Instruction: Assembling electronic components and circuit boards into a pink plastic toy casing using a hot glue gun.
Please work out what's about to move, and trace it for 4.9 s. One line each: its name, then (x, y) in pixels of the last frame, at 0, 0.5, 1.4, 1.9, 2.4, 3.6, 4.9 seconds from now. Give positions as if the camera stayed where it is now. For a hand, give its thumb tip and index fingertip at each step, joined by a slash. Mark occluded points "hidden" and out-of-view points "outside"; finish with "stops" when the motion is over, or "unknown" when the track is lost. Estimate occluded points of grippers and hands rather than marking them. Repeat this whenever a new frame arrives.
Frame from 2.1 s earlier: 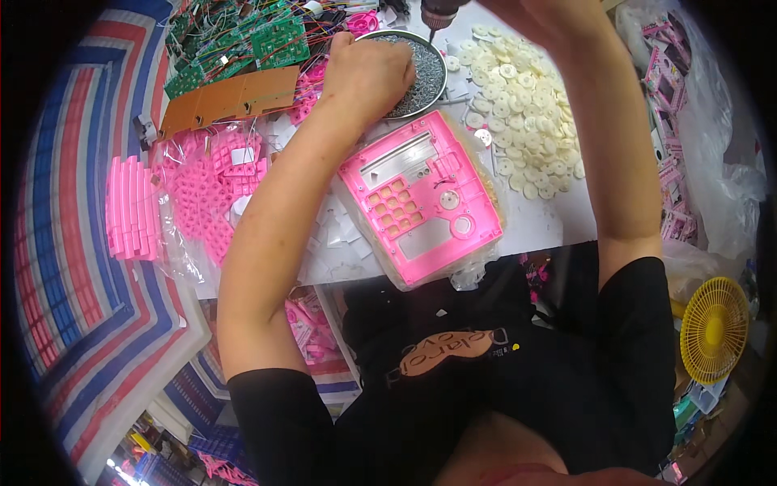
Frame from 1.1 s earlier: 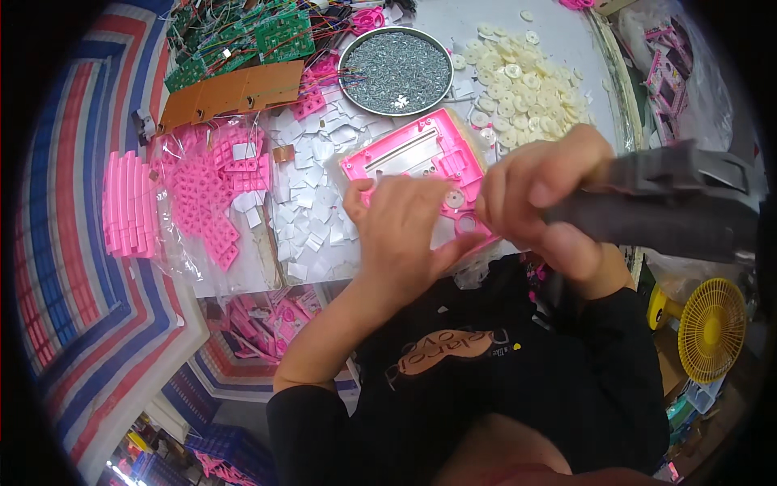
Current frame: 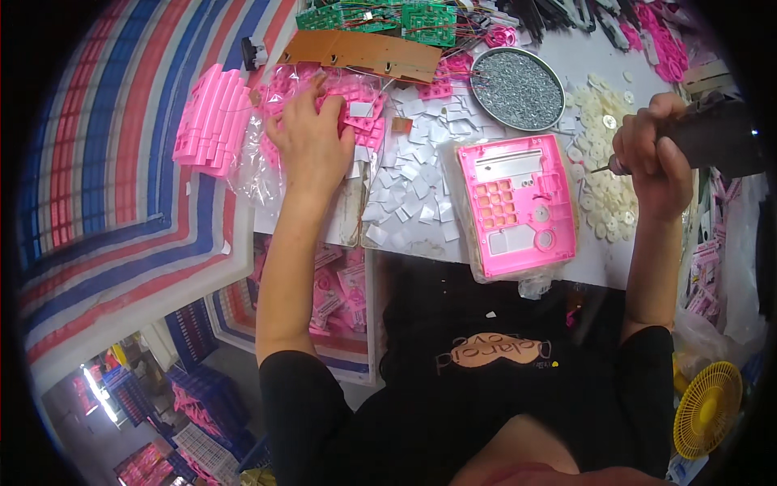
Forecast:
dark grey electric screwdriver: (698, 137) (703, 124) (682, 74) (668, 47) stops
pink button keypad: (325, 122) (312, 120) (497, 210) (491, 198) (496, 203) stops
brown circuit board with wires: (307, 47) (307, 47) (307, 47) (307, 47) (311, 50) (202, 61) (374, 175)
left hand: (346, 120)/(339, 104) (302, 132)/(307, 128) (471, 249)/(479, 227) (441, 238)/(448, 213) (296, 45)/(275, 60) (186, 71)/(205, 52) (341, 175)/(381, 165)
right hand: (668, 145)/(648, 101) (671, 125)/(662, 78) (507, 199)/(505, 190) (502, 278)/(492, 210) (498, 293)/(487, 212) (502, 266)/(486, 208) (474, 171)/(460, 174)

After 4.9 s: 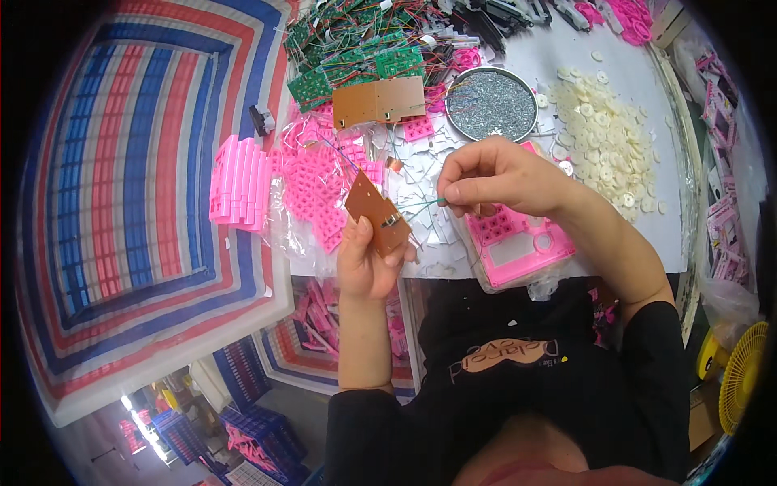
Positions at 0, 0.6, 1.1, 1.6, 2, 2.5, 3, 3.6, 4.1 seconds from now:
brown circuit board with wires: (376, 215) (360, 209) (375, 205) (374, 208) (444, 224) (489, 244) (468, 239) (455, 231) (438, 217)
left hand: (348, 220)/(378, 206) (331, 217)/(377, 195) (345, 211)/(386, 190) (346, 214)/(367, 189) (418, 223)/(440, 203) (467, 246)/(482, 229) (440, 235)/(460, 212) (423, 230)/(442, 203) (414, 217)/(431, 190)
right hand: (449, 197)/(442, 201) (415, 203)/(400, 216) (410, 227)/(403, 200) (434, 220)/(443, 231) (579, 230)/(553, 220) (560, 238)/(556, 201) (540, 233)/(528, 229) (528, 213)/(514, 224) (504, 212)/(476, 217)

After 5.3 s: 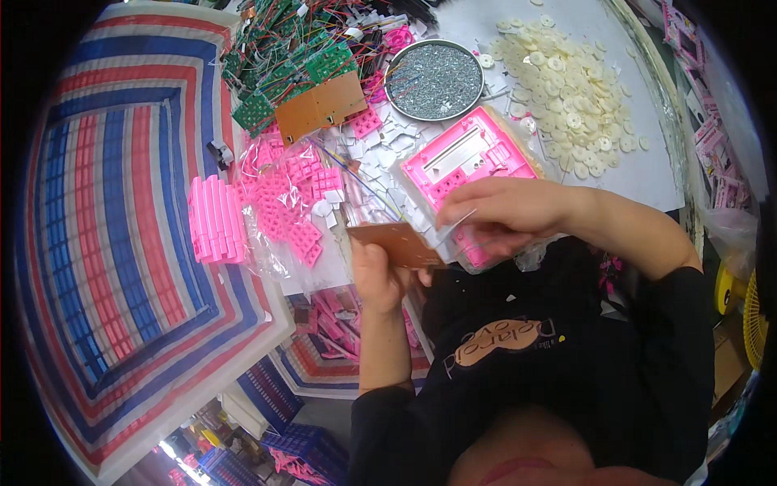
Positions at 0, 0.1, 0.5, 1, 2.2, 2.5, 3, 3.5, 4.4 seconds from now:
dark grey electric screwdriver: outside outside outside outside outside outside outside outside (552, 19)
brown circuit board with wires: (395, 245) (372, 242) (456, 257) (492, 276) (453, 194) (448, 193) (450, 198) (451, 199) (455, 194)
left hand: (361, 248)/(388, 219) (344, 249)/(364, 220) (431, 258)/(448, 235) (500, 295)/(500, 256) (477, 258)/(464, 221) (481, 256)/(464, 217) (443, 82)/(435, 72) (416, 71)/(410, 74) (471, 206)/(465, 199)
right hand: (454, 220)/(446, 238) (496, 239)/(484, 240) (562, 242)/(529, 187) (511, 259)/(494, 247) (452, 183)/(436, 158) (491, 236)/(469, 192) (496, 236)/(467, 197) (494, 236)/(465, 197) (447, 119)/(410, 84)

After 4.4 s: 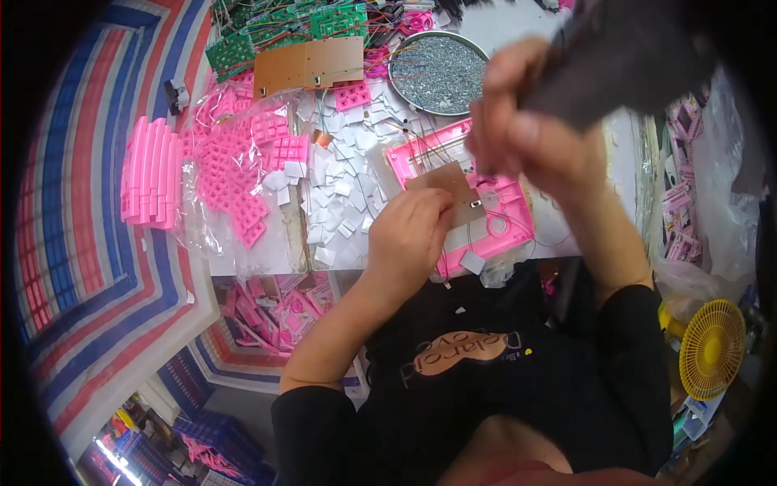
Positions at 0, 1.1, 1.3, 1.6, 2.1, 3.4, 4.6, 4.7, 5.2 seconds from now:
dark grey electric screwdriver: (613, 67) (587, 140) (575, 147) (659, 76) (659, 84) (643, 180) (639, 214) (639, 213) (607, 184)
left hand: (449, 211)/(446, 202) (449, 220)/(452, 196) (452, 215)/(451, 191) (453, 150)/(454, 139) (459, 51)/(449, 49) (409, 209)/(410, 202) (444, 246)/(445, 237) (444, 244)/(445, 236) (431, 235)/(419, 216)
right hand: (505, 116)/(469, 64) (455, 169)/(466, 140) (441, 177)/(455, 154) (584, 85)/(551, 46) (591, 92)/(568, 54) (536, 217)/(525, 167) (523, 283)/(507, 214) (526, 290)/(510, 219) (459, 219)/(463, 169)

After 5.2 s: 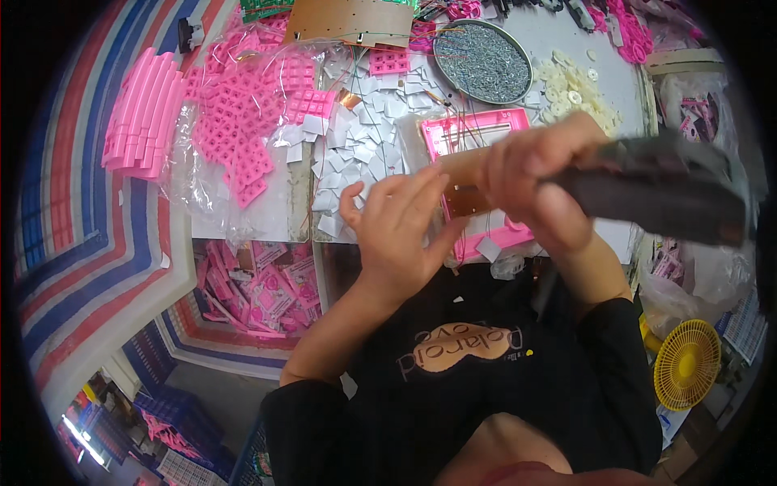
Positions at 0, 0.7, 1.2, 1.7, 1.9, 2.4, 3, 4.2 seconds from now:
dark grey electric screwdriver: (637, 194) (576, 122) (599, 56) hidden hidden hidden (571, 59) (571, 59)
left hand: (451, 218)/(446, 196) (454, 229)/(454, 205) (448, 274)/(442, 261) (457, 222)/(458, 213) (473, 216)/(475, 209) (474, 217)/(473, 210) (458, 216)/(467, 204) (464, 220)/(468, 211)
right hand: (540, 196)/(538, 151) (440, 158)/(453, 126) (585, 91)/(610, 48) (495, 202)/(497, 186) (497, 202)/(496, 190) (498, 210)/(497, 206) (495, 207)/(494, 199) (494, 205)/(493, 193)

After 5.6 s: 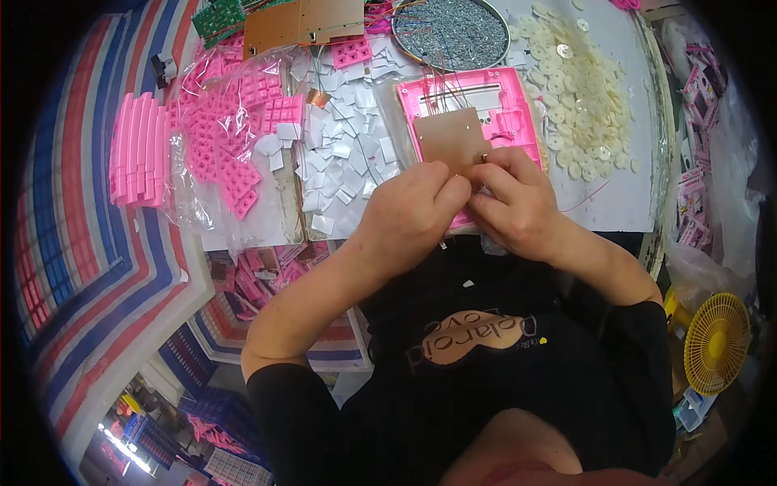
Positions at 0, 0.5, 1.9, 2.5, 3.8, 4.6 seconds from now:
left hand: (453, 196)/(457, 189) (445, 248)/(435, 243) (488, 237)/(499, 223) (478, 224)/(484, 216) (479, 234)/(519, 209) (441, 88)/(433, 79)
right hand: (475, 206)/(470, 192) (482, 216)/(462, 198) (525, 228)/(526, 217) (525, 217)/(534, 206) (538, 221)/(532, 205) (460, 95)/(471, 94)

